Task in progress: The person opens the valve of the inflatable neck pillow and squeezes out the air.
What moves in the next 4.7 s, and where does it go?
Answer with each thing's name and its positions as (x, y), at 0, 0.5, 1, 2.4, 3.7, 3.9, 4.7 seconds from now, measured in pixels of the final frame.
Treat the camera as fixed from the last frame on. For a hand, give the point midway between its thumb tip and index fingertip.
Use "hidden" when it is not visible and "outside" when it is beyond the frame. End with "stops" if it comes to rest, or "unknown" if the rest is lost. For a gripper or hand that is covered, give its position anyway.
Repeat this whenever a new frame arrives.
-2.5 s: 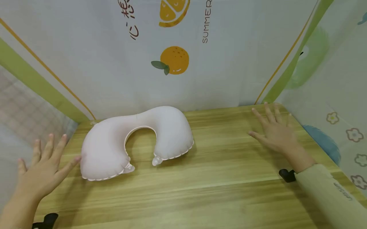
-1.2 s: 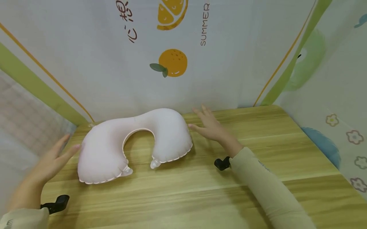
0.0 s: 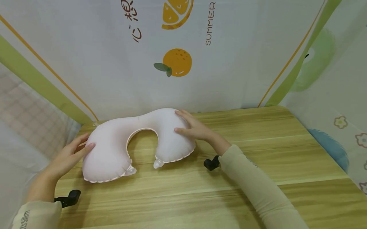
pink inflatable neck pillow: (140, 122) (142, 122) (147, 122) (162, 127) (183, 136) (187, 137) (197, 140)
left hand: (88, 138) (90, 140) (96, 140) (111, 146) (131, 156) (134, 158) (143, 160)

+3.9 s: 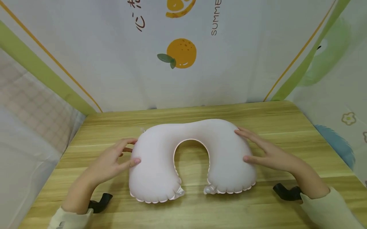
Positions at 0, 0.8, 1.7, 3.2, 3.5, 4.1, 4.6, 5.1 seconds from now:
pink inflatable neck pillow: (190, 131) (200, 134) (200, 136) (200, 136) (200, 136) (200, 138) stops
left hand: (137, 150) (146, 153) (137, 146) (150, 129) (151, 131) (151, 132) stops
right hand: (237, 145) (249, 148) (244, 133) (171, 126) (167, 129) (162, 135) stops

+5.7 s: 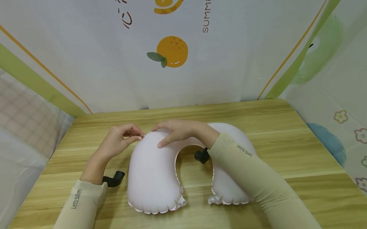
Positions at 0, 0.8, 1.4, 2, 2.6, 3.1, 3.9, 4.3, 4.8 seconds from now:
left hand: (139, 138) (138, 136) (137, 137) (140, 139) (131, 142) (143, 153) (145, 156) stops

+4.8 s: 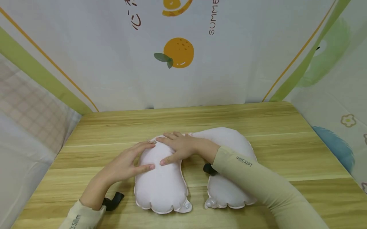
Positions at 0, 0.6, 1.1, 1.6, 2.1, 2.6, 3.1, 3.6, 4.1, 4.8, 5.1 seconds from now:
left hand: (152, 155) (152, 156) (152, 157) (151, 157) (150, 163) unknown

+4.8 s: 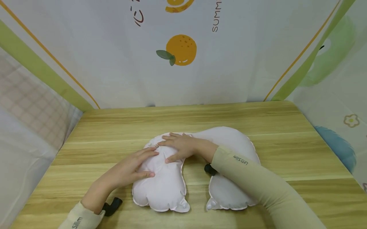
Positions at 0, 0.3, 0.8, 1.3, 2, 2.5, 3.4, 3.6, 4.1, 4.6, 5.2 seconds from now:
left hand: (154, 164) (154, 164) (154, 165) (155, 165) (155, 166) (155, 167) (154, 160) (156, 161) (163, 165) (163, 169) (163, 168)

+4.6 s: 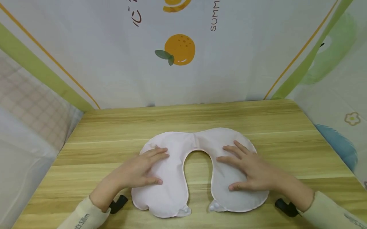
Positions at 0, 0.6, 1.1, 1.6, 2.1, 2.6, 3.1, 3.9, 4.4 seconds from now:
right hand: (220, 174) (218, 179) (215, 180) (215, 181) (217, 182) stops

